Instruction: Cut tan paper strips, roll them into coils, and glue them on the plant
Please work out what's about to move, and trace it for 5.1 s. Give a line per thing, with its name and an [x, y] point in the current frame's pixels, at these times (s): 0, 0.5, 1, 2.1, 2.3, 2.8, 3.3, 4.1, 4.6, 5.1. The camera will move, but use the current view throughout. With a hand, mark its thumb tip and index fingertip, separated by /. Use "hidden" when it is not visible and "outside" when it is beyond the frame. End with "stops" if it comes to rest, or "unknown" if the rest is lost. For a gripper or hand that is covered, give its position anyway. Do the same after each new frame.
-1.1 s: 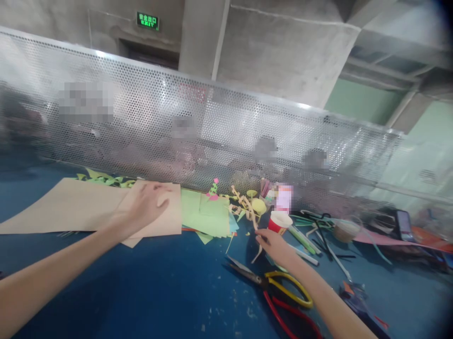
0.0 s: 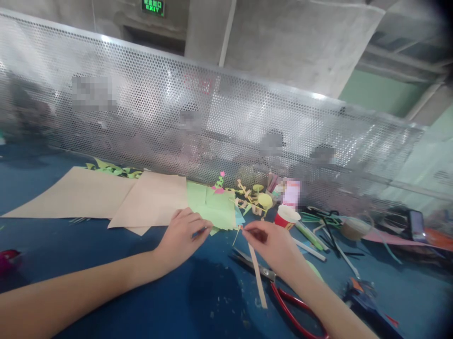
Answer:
red and yellow scissors: [275, 282] [275, 282] [275, 282] [271, 259] [271, 254] [247, 241] [244, 247] [243, 250] [243, 248] [243, 247]
narrow tan paper strip: [253, 259] [243, 231] [216, 251] [202, 198] [197, 194] [196, 187] [197, 189] [198, 191] stops
left hand: [209, 228]/[214, 229] [221, 242]/[218, 248] [227, 246]/[230, 262] [208, 208]/[209, 198] [199, 198]/[198, 187] [197, 191]/[195, 178] [196, 192]/[195, 180] [200, 197]/[199, 184] stops
right hand: [245, 232]/[243, 234] [242, 234]/[243, 236] [241, 246]/[230, 226] unknown

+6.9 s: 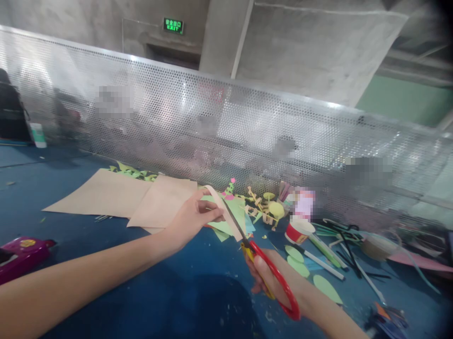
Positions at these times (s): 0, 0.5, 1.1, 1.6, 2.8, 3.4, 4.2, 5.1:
red and yellow scissors: [256, 256] [255, 255] [254, 254] [253, 254] [258, 258] [257, 258] [280, 256] [300, 271]
narrow tan paper strip: [222, 205] [221, 206] [214, 213] [224, 215] [233, 230] [233, 229] [229, 233] [246, 239]
left hand: [224, 210]/[221, 197] [223, 209]/[220, 198] [217, 197]/[218, 202] [221, 206]/[221, 210] [228, 214]/[227, 223] [227, 213]/[226, 223] [225, 216]/[226, 219] [226, 239]/[232, 247]
right hand: [249, 255]/[254, 275] [247, 254]/[254, 273] [246, 258]/[254, 272] [251, 255]/[245, 278] [250, 254]/[253, 276] [247, 254]/[252, 274] [277, 255]/[289, 264] [266, 246]/[258, 245]

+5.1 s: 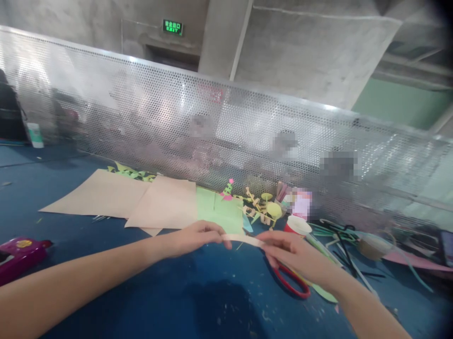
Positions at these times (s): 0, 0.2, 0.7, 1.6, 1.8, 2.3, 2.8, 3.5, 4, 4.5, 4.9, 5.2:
narrow tan paper strip: [242, 238] [244, 240] [238, 257] [244, 282] [237, 281] [229, 270] [241, 267] [235, 261] [231, 260] [220, 257] [220, 260] [214, 274]
left hand: [223, 238]/[229, 246] [228, 244]/[229, 257] [230, 258]/[233, 264] [225, 247]/[226, 253] [226, 247]/[228, 254] [228, 245]/[230, 243] [229, 251]/[231, 250] [235, 243]/[231, 241] [239, 248]/[238, 240] [234, 235]/[232, 243] [235, 236]/[231, 250] [238, 242]/[237, 254]
right hand: [262, 245]/[254, 244] [279, 234]/[273, 237] [248, 262]/[244, 266] [238, 260]/[239, 266] [236, 259]/[240, 260] [232, 250]/[237, 253] [242, 250]/[245, 252] [239, 242]/[242, 249] [240, 241]/[241, 241] [241, 242]/[246, 245] [244, 253]/[235, 241] [242, 250]/[239, 248]

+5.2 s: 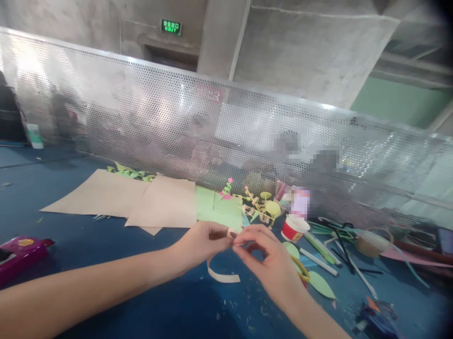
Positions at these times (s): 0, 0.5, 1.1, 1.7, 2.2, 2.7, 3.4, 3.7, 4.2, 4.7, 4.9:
narrow tan paper strip: [212, 269] [214, 278] [215, 269] [214, 273] [212, 271] [214, 270] [195, 281] [202, 288] [205, 281] [203, 282] [202, 284]
left hand: [235, 239]/[235, 250] [236, 247]/[242, 257] [237, 242]/[241, 251] [239, 251]/[235, 243] [236, 242]/[238, 240] [234, 245]/[238, 243] [239, 249]/[241, 240] [234, 252]/[238, 249] [239, 247]/[240, 243] [241, 250]/[240, 257] [240, 252]/[241, 252]
right hand: [239, 247]/[236, 244] [238, 244]/[241, 238] [239, 242]/[240, 240] [244, 240]/[242, 244] [246, 236]/[244, 242] [245, 239]/[244, 246] [246, 240]/[243, 244] [246, 243]/[242, 241] [245, 244]/[242, 238] stops

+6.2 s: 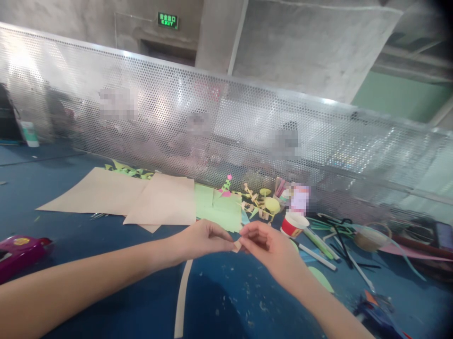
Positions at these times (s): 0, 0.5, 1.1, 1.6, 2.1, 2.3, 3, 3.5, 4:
right hand: [243, 241]/[242, 237] [243, 241]/[241, 237] [244, 241]/[241, 242] [240, 240]/[237, 241] [238, 242]/[237, 247] [239, 241]/[238, 246] [238, 244]/[237, 249] [237, 244]/[238, 254] [239, 243]/[238, 243]

